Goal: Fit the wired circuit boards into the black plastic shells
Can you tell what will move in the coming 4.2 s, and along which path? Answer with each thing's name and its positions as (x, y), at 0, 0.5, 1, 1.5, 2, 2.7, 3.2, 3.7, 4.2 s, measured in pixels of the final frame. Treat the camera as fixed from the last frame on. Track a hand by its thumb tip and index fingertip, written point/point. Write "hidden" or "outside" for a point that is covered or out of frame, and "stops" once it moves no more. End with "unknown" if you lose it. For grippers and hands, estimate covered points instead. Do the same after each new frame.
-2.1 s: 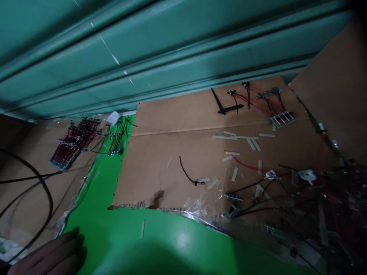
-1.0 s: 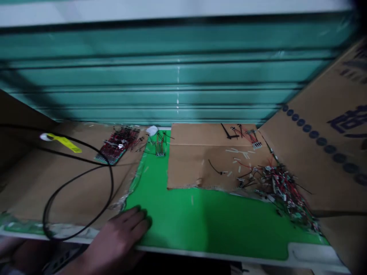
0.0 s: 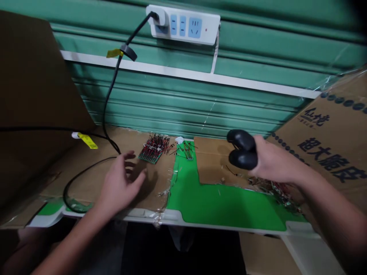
bunch of black plastic shells: (243, 149) (221, 145) (221, 145) (222, 143) (227, 147) stops
black plastic shell: hidden hidden hidden (217, 150) (203, 155) (203, 157) (206, 160) stops
left hand: (147, 169)/(136, 154) (165, 137)/(156, 128) (190, 160)/(191, 156) (196, 161)/(192, 155) (199, 161)/(196, 148) (199, 159)/(192, 155) (190, 159)/(190, 156) (191, 158)/(184, 160) (188, 158)/(186, 159)
right hand: (247, 168)/(245, 149) (228, 158)/(223, 141) (224, 155)/(226, 144) (216, 158)/(224, 149) (204, 165)/(208, 161) (206, 159)/(207, 164) (209, 157)/(216, 167) (209, 162)/(218, 174) (208, 161)/(216, 169)

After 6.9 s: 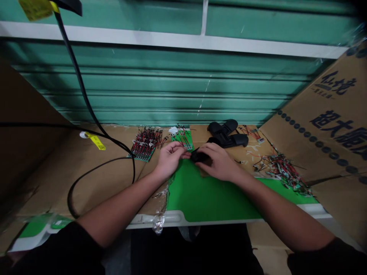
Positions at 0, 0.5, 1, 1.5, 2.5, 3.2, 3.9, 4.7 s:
strip of wired circuit boards: (186, 141) (196, 143) (198, 146) (198, 147) (179, 142) stops
left hand: (190, 149)/(185, 148) (197, 153)/(192, 150) (201, 160)/(195, 152) (200, 160)/(194, 156) (182, 151)/(180, 145) (200, 152)/(194, 154) (197, 153)/(196, 153) (197, 167)/(197, 158)
right hand: (198, 163)/(195, 153) (201, 152)/(200, 155) (201, 154)/(203, 158) (199, 156)/(203, 158) (203, 160)/(205, 162) (201, 159)/(203, 162) (200, 154)/(203, 158) (205, 150)/(208, 154)

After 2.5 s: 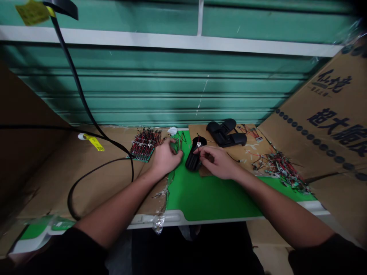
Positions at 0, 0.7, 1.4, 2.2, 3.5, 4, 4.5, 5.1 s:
black plastic shell: (195, 154) (195, 154) (195, 154) (194, 158) (188, 155) (188, 156) (180, 155) (181, 158)
left hand: (181, 151)/(179, 145) (199, 152)/(193, 154) (196, 153)/(195, 153) (196, 167)/(196, 158) (196, 156)/(191, 151) (197, 155)/(191, 151) (197, 152)/(190, 153) (197, 154)/(195, 154)
right hand: (202, 159)/(204, 161) (200, 158)/(202, 162) (199, 154)/(202, 158) (204, 150)/(207, 154) (201, 153)/(204, 156) (200, 151)/(205, 152) (199, 155)/(201, 152) (200, 158)/(198, 156)

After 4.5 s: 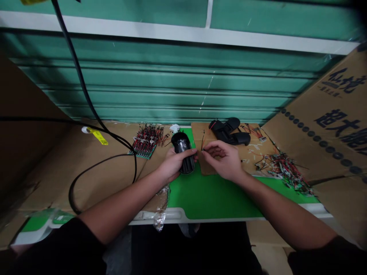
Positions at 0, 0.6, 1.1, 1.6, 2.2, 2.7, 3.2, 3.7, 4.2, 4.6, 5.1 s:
black plastic shell: (183, 152) (184, 156) (184, 155) (181, 153) (177, 149) (182, 155) (182, 156) (183, 157) (185, 157) (194, 159) (196, 161)
single wired circuit board: (202, 149) (201, 153) (200, 155) (200, 154) (201, 155) (199, 158) (202, 150) (200, 154) (202, 153) (202, 155) (203, 157)
left hand: (200, 150)/(193, 151) (200, 152)/(198, 152) (201, 154)/(194, 149) (196, 149)/(189, 147) (195, 148)/(186, 148) (202, 154)/(190, 152) (200, 150)/(194, 151) (201, 154)/(196, 152) (200, 155)/(196, 152) (191, 171)/(198, 153) (193, 172)/(198, 152)
right hand: (202, 153)/(204, 150) (202, 156)/(201, 154) (200, 159)/(203, 157) (205, 155)/(205, 156) (202, 156)/(211, 158) (202, 160)/(213, 165) (206, 153)/(213, 160) (202, 158)/(208, 157) (202, 157)/(200, 154) stops

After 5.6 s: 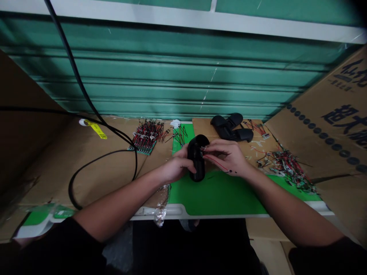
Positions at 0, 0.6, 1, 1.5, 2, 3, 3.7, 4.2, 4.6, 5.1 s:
black plastic shell: (197, 158) (196, 158) (196, 158) (194, 154) (193, 152) (200, 162) (203, 166) (201, 166) stops
left hand: (195, 170)/(200, 148) (193, 171)/(199, 146) (192, 168)/(199, 146) (199, 147)/(197, 147) (199, 148)/(196, 147) (209, 167)/(203, 150) (208, 157)/(210, 150) (204, 154)/(208, 149) (204, 156)/(208, 153) (202, 156)/(204, 146)
right hand: (204, 156)/(201, 153) (200, 155)/(202, 152) (200, 155)/(201, 155) (206, 162)/(204, 150) (205, 167)/(203, 162) (209, 151)/(209, 152) (204, 148)/(204, 148) (205, 149)/(207, 148) (210, 149)/(209, 146) (206, 157)/(205, 154)

